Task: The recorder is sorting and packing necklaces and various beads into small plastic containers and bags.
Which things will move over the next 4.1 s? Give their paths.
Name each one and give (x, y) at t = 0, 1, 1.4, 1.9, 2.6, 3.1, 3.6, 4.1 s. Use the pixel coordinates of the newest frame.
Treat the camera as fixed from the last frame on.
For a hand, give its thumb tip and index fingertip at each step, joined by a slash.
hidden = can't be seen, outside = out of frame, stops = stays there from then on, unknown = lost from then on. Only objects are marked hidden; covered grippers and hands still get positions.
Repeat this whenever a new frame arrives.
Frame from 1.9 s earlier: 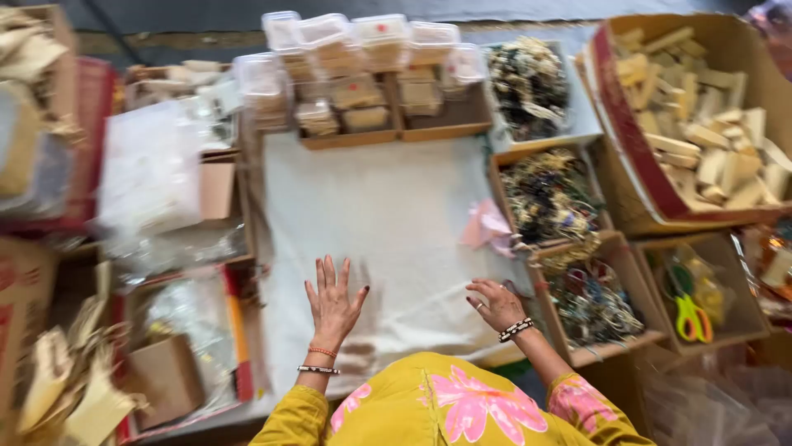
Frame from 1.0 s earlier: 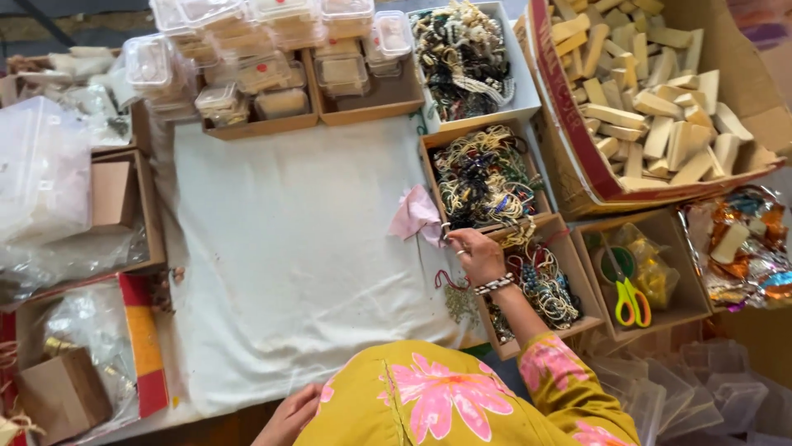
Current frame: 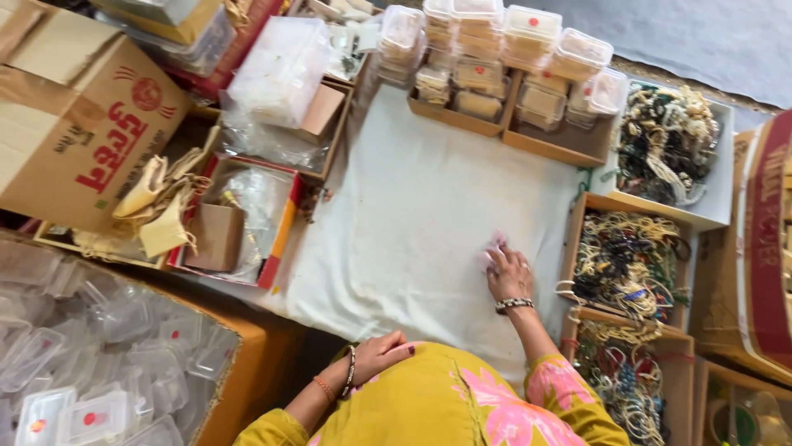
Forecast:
pink wiping cloth: (494, 250) (504, 245) (502, 249) (496, 252) (487, 235) stops
small stack of clear plastic containers: (432, 84) (432, 84) (432, 84) (432, 84) (432, 84) (424, 60) (451, 24) (472, 31)
left hand: (408, 348)/(398, 353) (321, 272)/(322, 262) (268, 194)/(259, 182) (388, 240)/(385, 205) (413, 124)/(403, 87) (432, 74)/(424, 49) (444, 42)/(434, 15) (472, 65)/(448, 10)
right hand: (491, 270)/(490, 251) (486, 268)/(491, 246) (484, 269)/(490, 245) (480, 263)/(486, 249) (470, 237)/(483, 217) stops

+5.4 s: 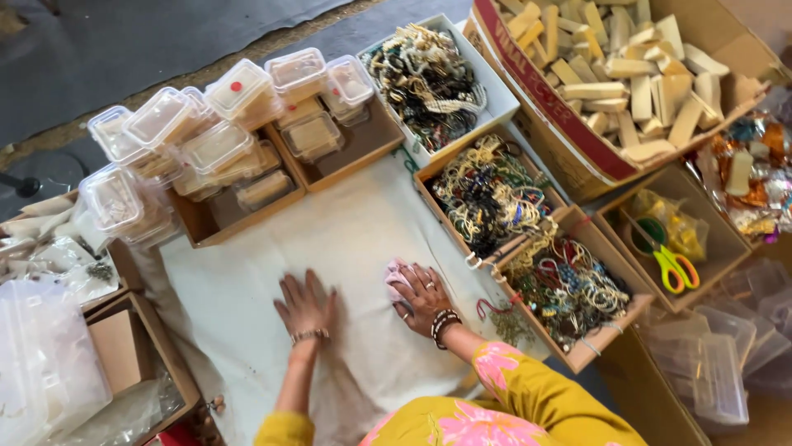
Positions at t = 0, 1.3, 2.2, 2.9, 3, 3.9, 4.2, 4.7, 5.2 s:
pink wiping cloth: (397, 279) (592, 302) (553, 289) (614, 303) (615, 288) (631, 287) (566, 430) (547, 356) (455, 320)
cream bead necklace with round tag: hidden hidden (553, 261) (571, 320) (571, 307) (608, 252) (537, 398) (480, 373) (411, 310)
left hand: (332, 289)/(304, 268) (418, 377)/(380, 352) (445, 382)/(415, 357) (451, 405)/(433, 370) (431, 413)/(415, 381) (415, 399)/(402, 369) (519, 417)/(512, 374) (440, 429)/(444, 424) (387, 375)/(374, 354)
right hand: (398, 304)/(393, 281) (580, 293)/(586, 283) (558, 286)/(550, 276) (606, 293)/(597, 282) (603, 277)/(600, 265) (637, 246)/(626, 245) (536, 412)/(523, 393) (526, 331)/(518, 325) (450, 312)/(454, 299)

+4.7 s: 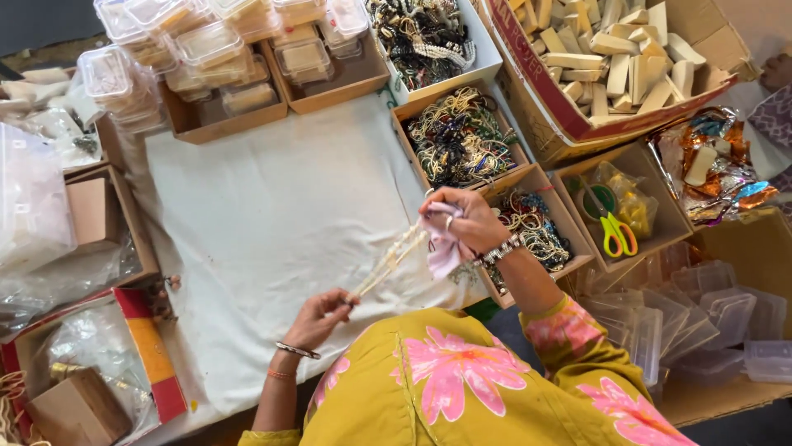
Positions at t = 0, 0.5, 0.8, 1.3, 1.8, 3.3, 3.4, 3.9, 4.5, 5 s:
pink wiping cloth: (444, 243) (389, 227) (378, 252) (295, 271) (323, 212) (338, 227) (357, 208) (332, 234) (333, 243) (362, 233)
cream bead necklace with round tag: (391, 260) (349, 210) (348, 207) (334, 230) (321, 254) (330, 252) (336, 245) (336, 245) (335, 243) (356, 234)
left hand: (351, 310)/(358, 308) (317, 262)/(308, 242) (337, 264)/(330, 236) (320, 316)/(314, 294) (311, 307)/(309, 284) (312, 295)/(312, 280) stops
right hand: (431, 220)/(424, 212) (385, 218)/(393, 211) (388, 262)/(374, 244) (312, 281)/(286, 269) (328, 220)/(323, 208) (360, 228)/(341, 223) (384, 210)/(364, 203) (358, 234)/(339, 233) (354, 242)/(336, 238) (384, 245)/(362, 234)

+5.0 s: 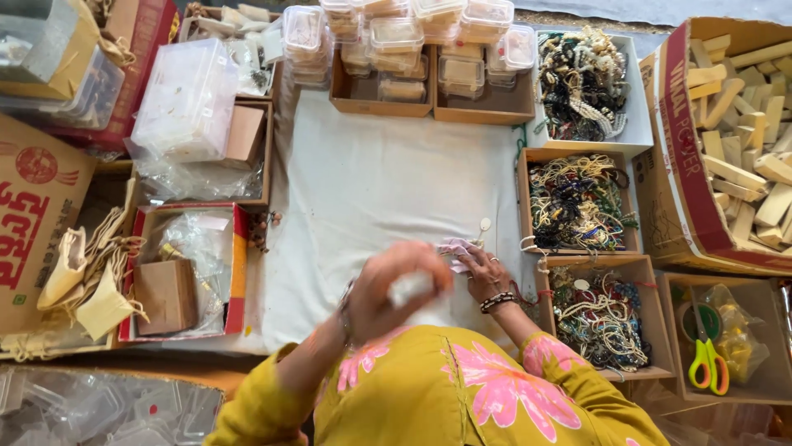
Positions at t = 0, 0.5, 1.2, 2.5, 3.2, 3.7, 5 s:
pink wiping cloth: (457, 253) (459, 253) (457, 250) (394, 256) (424, 239) (400, 255) (415, 180)
cream bead necklace with round tag: (450, 251) (436, 260) (433, 257) (438, 246) (409, 259) (438, 251) (393, 188)
left hand: (441, 299)/(446, 286) (439, 444)/(447, 416) (422, 346)/(426, 314) (388, 275)/(385, 263) (382, 269)/(377, 264) (382, 263)/(375, 256) (387, 231)/(382, 205)
right hand: (472, 273)/(457, 254) (473, 274)/(461, 254) (470, 272)/(459, 252) (414, 272)/(403, 259) (444, 250)/(430, 238) (425, 267)/(409, 259) (427, 200)/(417, 187)

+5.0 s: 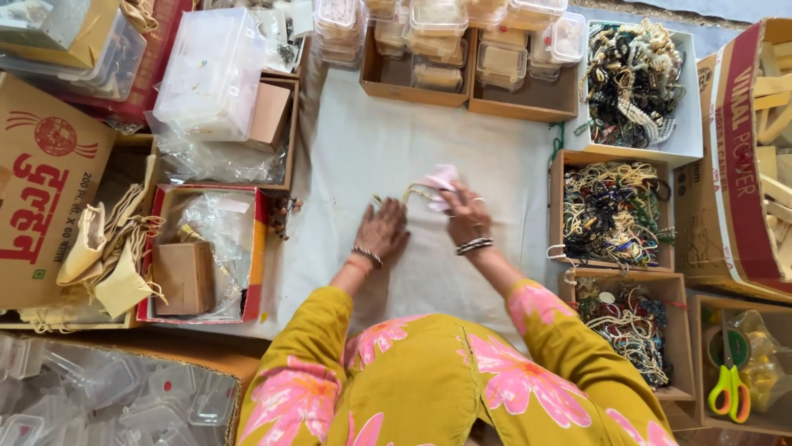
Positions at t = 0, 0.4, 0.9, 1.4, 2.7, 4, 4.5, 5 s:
pink wiping cloth: (441, 185) (436, 186) (411, 210) (421, 206) (433, 198) (481, 258) (491, 251) (491, 251)
cream bead necklace with round tag: (416, 190) (427, 211) (447, 207) (450, 206) (451, 204) (448, 214) (432, 257) (436, 202)
left hand: (406, 233)/(402, 206) (409, 255)/(408, 227) (406, 249)/(406, 230) (408, 250)/(407, 229) (409, 249)/(410, 227) (415, 234)/(409, 224) (421, 263)/(420, 256) (387, 221)/(389, 213)
right hand: (451, 206)/(442, 192) (458, 206)/(444, 191) (428, 235)/(416, 225) (432, 230)/(419, 210) (446, 224)/(437, 206) (490, 285)/(480, 267) (431, 262)/(424, 243) (481, 196)/(486, 192)

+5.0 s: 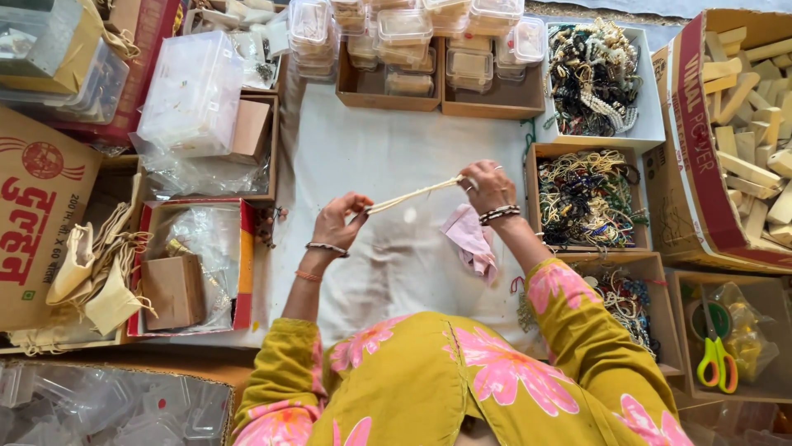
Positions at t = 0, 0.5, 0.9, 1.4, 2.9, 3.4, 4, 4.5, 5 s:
pink wiping cloth: (470, 239) (465, 235) (439, 198) (475, 199) (494, 203) (504, 251) (504, 251) (495, 242) (439, 222)
cream bead necklace with round tag: (415, 193) (439, 216) (432, 228) (436, 215) (442, 223) (439, 227) (434, 223) (448, 202) (450, 211)
left hand: (368, 215)/(370, 206) (401, 249)/(402, 217) (408, 270)/(406, 236) (404, 271)/(403, 238) (400, 260)/(404, 241) (409, 252)/(410, 246) (419, 254)/(421, 253) (406, 245)/(411, 222) (410, 287)/(414, 256)
right hand: (458, 185)/(463, 181) (466, 255)/(463, 233) (444, 218)/(440, 201) (491, 203)/(479, 188) (499, 214)/(495, 206) (446, 254)/(449, 231) (473, 187)/(465, 191) (481, 257)/(485, 229) (423, 237)/(414, 217)

